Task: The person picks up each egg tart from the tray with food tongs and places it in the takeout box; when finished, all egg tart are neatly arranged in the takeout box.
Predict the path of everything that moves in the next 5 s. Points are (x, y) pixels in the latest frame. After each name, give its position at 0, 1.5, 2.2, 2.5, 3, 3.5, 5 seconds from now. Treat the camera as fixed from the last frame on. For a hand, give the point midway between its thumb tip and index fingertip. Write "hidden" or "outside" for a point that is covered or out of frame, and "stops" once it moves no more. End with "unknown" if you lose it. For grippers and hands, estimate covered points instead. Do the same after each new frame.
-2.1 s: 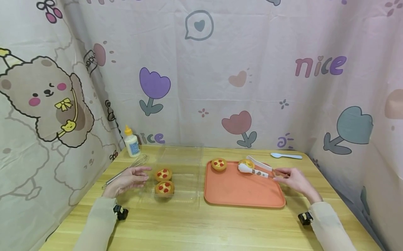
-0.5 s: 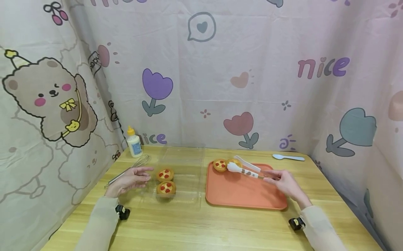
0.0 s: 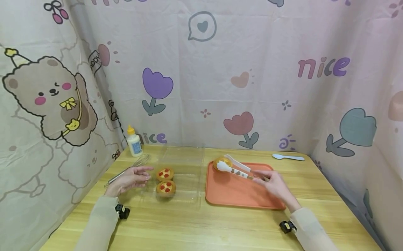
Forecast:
white-tipped food tongs: (242, 172) (215, 175) (205, 175) (203, 174) (201, 175) (200, 174) (206, 172)
egg tart with yellow topping: (223, 164) (195, 167) (186, 170) (184, 171) (183, 174) stops
right hand: (251, 177) (220, 179) (210, 178) (206, 176) (202, 175) (202, 174) (212, 174)

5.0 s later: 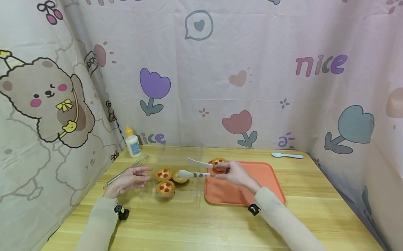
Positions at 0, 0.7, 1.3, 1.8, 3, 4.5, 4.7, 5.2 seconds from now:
white-tipped food tongs: (205, 172) (219, 168) (232, 168) (238, 165) (236, 168) (228, 166) (227, 167) (223, 169)
egg tart with red strawberry topping: (219, 164) (219, 164) (219, 164) (219, 164) (219, 164) (210, 159) (208, 160) (204, 162)
right hand: (211, 174) (226, 171) (239, 171) (244, 169) (241, 171) (236, 170) (233, 171) (231, 173)

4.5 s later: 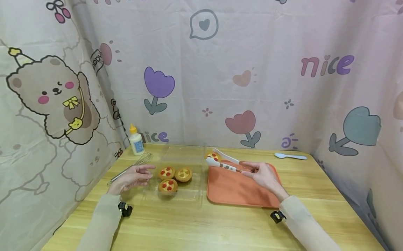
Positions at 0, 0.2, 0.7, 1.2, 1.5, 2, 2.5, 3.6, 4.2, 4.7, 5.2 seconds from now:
white-tipped food tongs: (231, 165) (230, 166) (226, 169) (219, 173) (215, 176) (212, 181) (208, 180) (208, 179) (213, 178) (219, 173) (229, 174)
egg tart with red strawberry topping: (213, 158) (211, 159) (207, 161) (200, 167) (195, 173) (192, 182) (189, 185) stops
right hand: (238, 169) (236, 171) (233, 173) (227, 176) (221, 178) (217, 182) (213, 182) (213, 178) (219, 179) (226, 175) (237, 175)

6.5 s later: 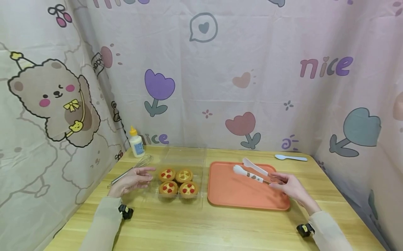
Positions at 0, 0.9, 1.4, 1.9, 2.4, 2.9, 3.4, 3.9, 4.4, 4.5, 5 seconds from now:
white-tipped food tongs: (259, 176) (277, 174) (288, 173) (292, 175) stops
left hand: (147, 175) (148, 175) (147, 175) (147, 176) (147, 176) (147, 176) (147, 175) (147, 170) (150, 166) (149, 166) (151, 162)
right hand: (267, 180) (284, 181) (294, 182) (298, 184) (296, 188) (295, 188) (288, 185) (266, 184) (236, 180) (231, 180) (219, 173)

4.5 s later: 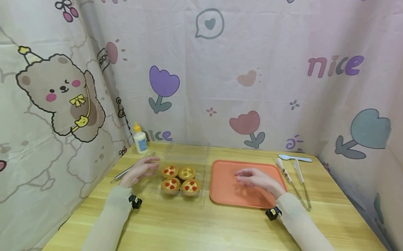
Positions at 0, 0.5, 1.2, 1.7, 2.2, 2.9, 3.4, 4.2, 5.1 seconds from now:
left hand: (152, 163) (155, 158) (155, 155) (159, 156) (158, 155) (157, 155) (155, 149) (152, 151) (148, 164)
right hand: (234, 179) (222, 171) (206, 163) (203, 160) (203, 160) (204, 153) (204, 155) (204, 153) (203, 168)

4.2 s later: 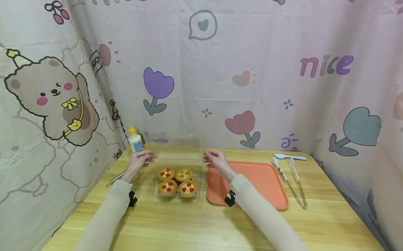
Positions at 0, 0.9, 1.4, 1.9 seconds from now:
left hand: (147, 154) (144, 167) (142, 177) (141, 181)
right hand: (200, 154) (199, 169) (198, 178) (198, 183)

